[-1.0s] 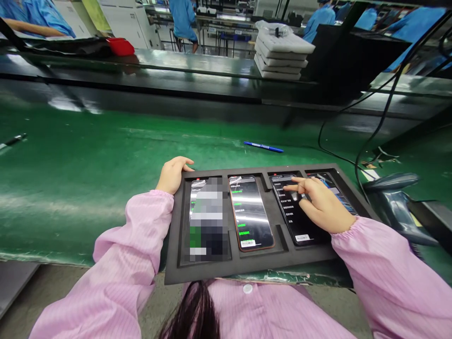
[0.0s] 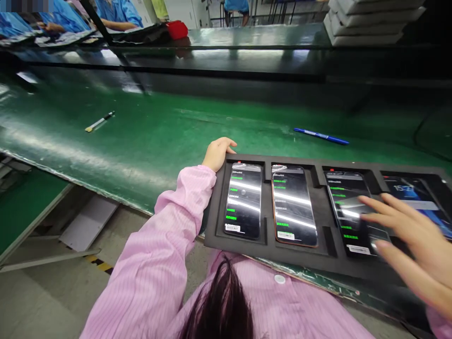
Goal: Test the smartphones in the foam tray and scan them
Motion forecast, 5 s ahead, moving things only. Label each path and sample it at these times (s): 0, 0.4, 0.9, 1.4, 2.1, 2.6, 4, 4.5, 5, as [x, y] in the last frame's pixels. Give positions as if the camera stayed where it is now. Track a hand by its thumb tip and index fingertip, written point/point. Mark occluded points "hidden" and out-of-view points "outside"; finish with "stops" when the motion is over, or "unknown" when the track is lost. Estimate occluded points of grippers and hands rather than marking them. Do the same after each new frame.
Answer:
black foam tray of smartphones: [321, 212] [320, 206] [318, 202] [317, 205] [316, 212] [317, 213] [318, 213] [320, 212] [322, 213]
right hand: [374, 244]/[360, 217] [266, 219]/[249, 205] [264, 214]/[247, 201] [275, 193]/[262, 188] [252, 181]/[239, 174] [265, 191]/[253, 189] [249, 224]/[232, 214] [281, 234]/[260, 228] [254, 252]/[232, 239]

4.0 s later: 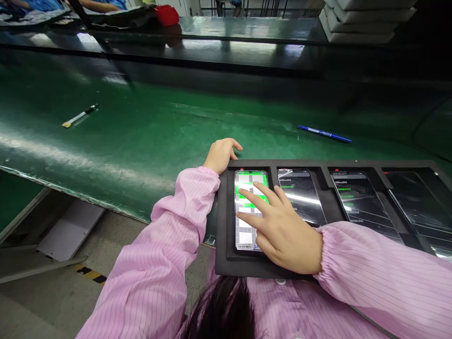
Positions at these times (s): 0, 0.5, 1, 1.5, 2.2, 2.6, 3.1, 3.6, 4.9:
right hand: [258, 229]/[238, 218] [293, 239]/[269, 232] [266, 259]/[240, 246] [299, 264]/[270, 254] [283, 200]/[266, 190] [268, 184]/[253, 176] [251, 196]/[233, 186] [263, 255]/[235, 240] [268, 179]/[249, 171]

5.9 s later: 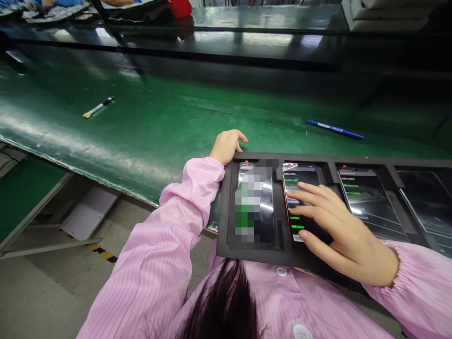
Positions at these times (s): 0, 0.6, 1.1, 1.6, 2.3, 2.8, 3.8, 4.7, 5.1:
black foam tray of smartphones: [336, 209] [335, 210] [342, 198] [321, 198] [303, 199] [303, 200] [309, 199] stops
left hand: [236, 135]/[246, 144] [230, 129]/[239, 134] [229, 126]/[238, 131] [231, 129]/[238, 133] [230, 132]/[234, 132] [227, 132]/[235, 132] [225, 133]/[232, 134] stops
right hand: [305, 228]/[291, 218] [398, 262]/[404, 214] [313, 253]/[357, 212] unknown

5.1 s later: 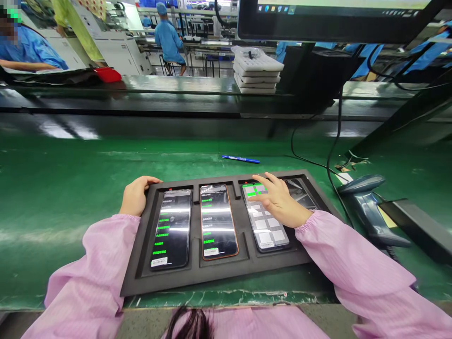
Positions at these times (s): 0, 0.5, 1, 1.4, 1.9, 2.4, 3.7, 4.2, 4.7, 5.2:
right hand: [261, 202]/[248, 201] [282, 203]/[267, 207] [275, 219]/[259, 213] [285, 230]/[270, 219] [289, 251]/[268, 229] [298, 270]/[272, 247] [257, 200]/[250, 203] [265, 195]/[255, 195] [264, 205]/[254, 204] [269, 192]/[260, 193]

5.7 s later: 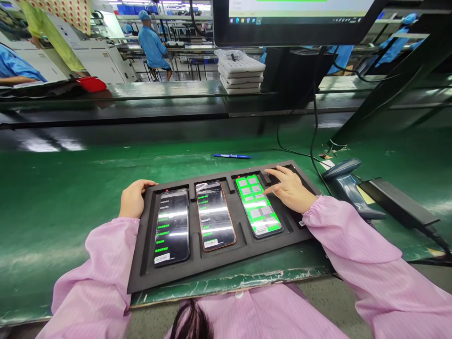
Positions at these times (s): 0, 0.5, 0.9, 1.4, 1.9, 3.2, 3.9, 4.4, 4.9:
right hand: [268, 186]/[262, 195] [270, 194]/[264, 202] [281, 206]/[272, 211] [286, 224]/[278, 228] [282, 233]/[266, 228] [312, 219]/[283, 211] [334, 229]/[302, 233] [323, 224]/[299, 231] [282, 199]/[303, 196]

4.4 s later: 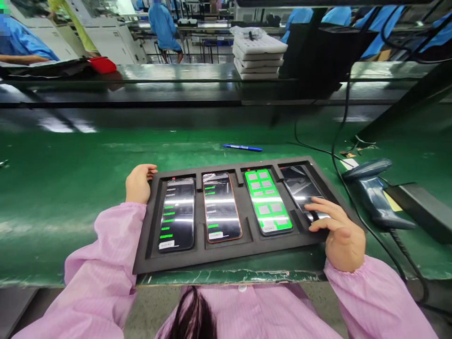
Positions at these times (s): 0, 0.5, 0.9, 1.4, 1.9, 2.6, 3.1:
right hand: [344, 229]/[312, 232] [295, 196]/[317, 195] [291, 193]/[314, 191] [319, 195]/[319, 204] [334, 223]/[318, 203] [371, 220]/[346, 196] [279, 280]/[258, 237]

